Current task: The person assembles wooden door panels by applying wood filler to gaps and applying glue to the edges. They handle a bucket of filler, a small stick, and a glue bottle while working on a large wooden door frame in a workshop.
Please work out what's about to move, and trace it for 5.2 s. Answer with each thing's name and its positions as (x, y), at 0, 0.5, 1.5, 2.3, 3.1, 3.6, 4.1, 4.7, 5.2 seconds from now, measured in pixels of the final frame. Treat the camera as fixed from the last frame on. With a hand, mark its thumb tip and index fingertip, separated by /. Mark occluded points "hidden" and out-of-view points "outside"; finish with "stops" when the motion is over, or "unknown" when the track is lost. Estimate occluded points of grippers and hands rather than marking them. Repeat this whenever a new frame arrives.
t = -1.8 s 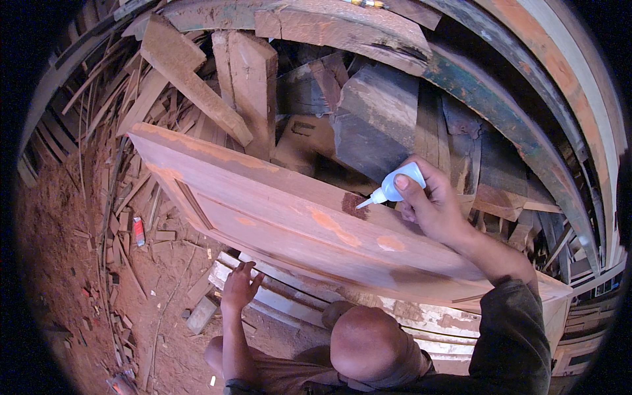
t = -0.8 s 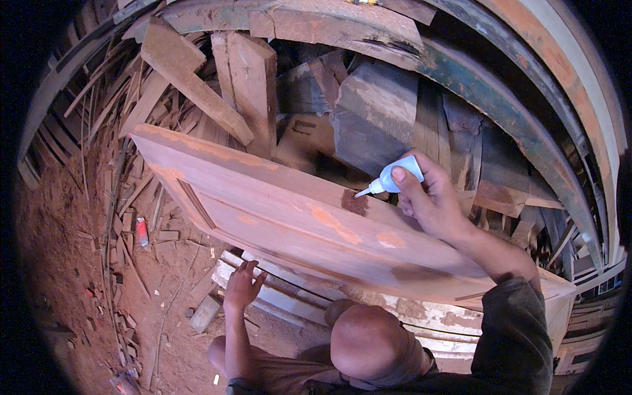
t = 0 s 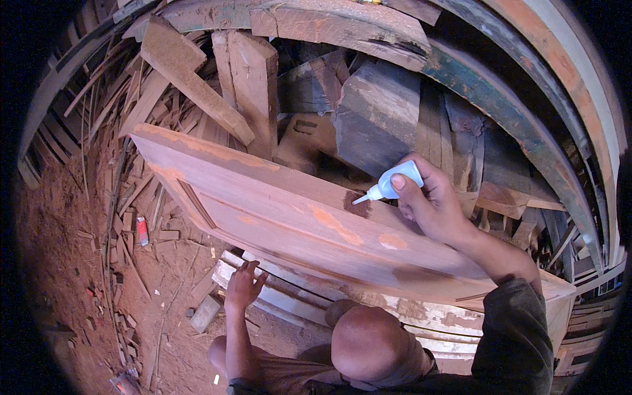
small white glue bottle: (397, 182) (397, 175) (397, 175) (433, 181) hidden hidden hidden hidden hidden
left hand: (265, 275)/(256, 264) (265, 275)/(257, 264) (267, 276)/(258, 264) (313, 305)/(299, 294) outside outside outside outside unknown
right hand: (395, 178)/(392, 187) (394, 175)/(394, 182) (393, 175)/(392, 181) (450, 183)/(453, 159) unknown

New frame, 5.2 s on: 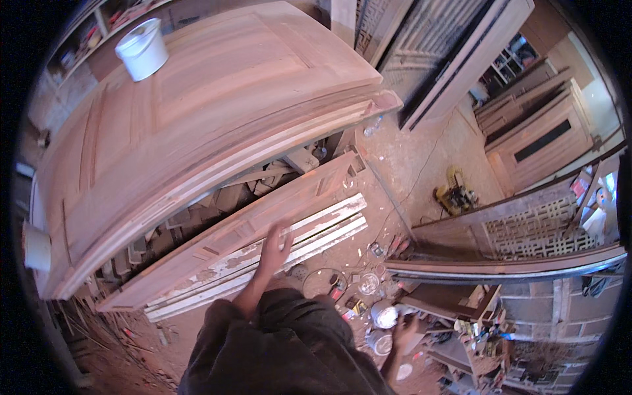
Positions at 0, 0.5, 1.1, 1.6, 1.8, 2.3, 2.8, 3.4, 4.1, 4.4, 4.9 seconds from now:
small white glue bottle: (372, 311) (405, 219) (382, 96) (378, 93) (379, 97) (379, 97) (379, 97) (379, 97) hidden hidden hidden
thin flat wooden stick: (65, 231) (65, 231) (65, 231) (65, 231) (65, 231) (65, 231) (65, 231) (65, 231) (65, 231) (65, 231) (72, 253)
left hand: (287, 239)/(282, 228) (324, 82)/(320, 65) (315, 77)/(294, 76) (315, 83)/(301, 79) (320, 82)/(308, 74) (326, 79)/(310, 67) (322, 316)/(323, 316) (303, 264)/(298, 265) (229, 365)/(228, 362) (294, 323)/(300, 319) (197, 354)/(200, 349)
right hand: (398, 315)/(404, 314) (401, 227)/(405, 227) (376, 107)/(379, 105) (374, 101)/(375, 99) (381, 119)/(385, 118) (357, 123)/(353, 119) (300, 79)/(297, 73) (292, 74)/(294, 67) (99, 264)/(108, 271) (73, 250)/(80, 260) (84, 258)/(90, 265)

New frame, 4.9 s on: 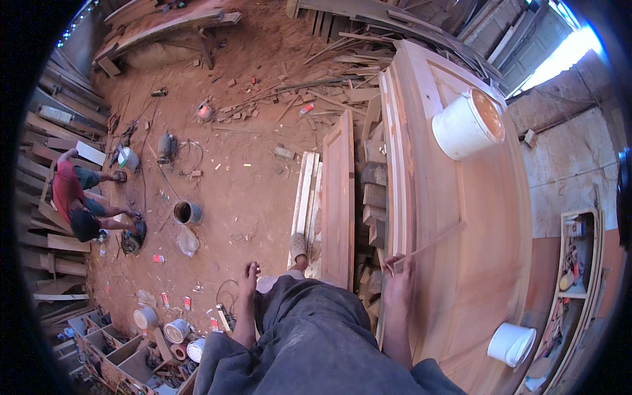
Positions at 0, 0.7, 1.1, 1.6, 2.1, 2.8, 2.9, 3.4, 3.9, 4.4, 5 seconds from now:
thin flat wooden stick: (428, 245) (478, 238) (475, 247) (481, 210) (479, 212) (484, 209) (479, 204) (479, 206) (479, 214) (481, 211) (396, 176)
left hand: (253, 263)/(256, 264) (251, 275)/(250, 277) (255, 263)/(256, 264) (253, 277)/(257, 279) (268, 268)/(268, 273) (274, 231)/(271, 233) (270, 230)/(268, 232) (260, 229)/(261, 233) (259, 227)/(261, 231) (272, 215)/(272, 219) (308, 148)/(332, 158)
right hand: (411, 257)/(400, 255) (480, 253)/(479, 257) (521, 215)/(505, 214) (536, 201)/(522, 217) (526, 194)/(515, 215) (524, 194)/(512, 215) (524, 191)/(513, 213) (525, 190)/(512, 209) (529, 211)/(515, 221) (515, 208)/(509, 212) (401, 213)/(403, 208)

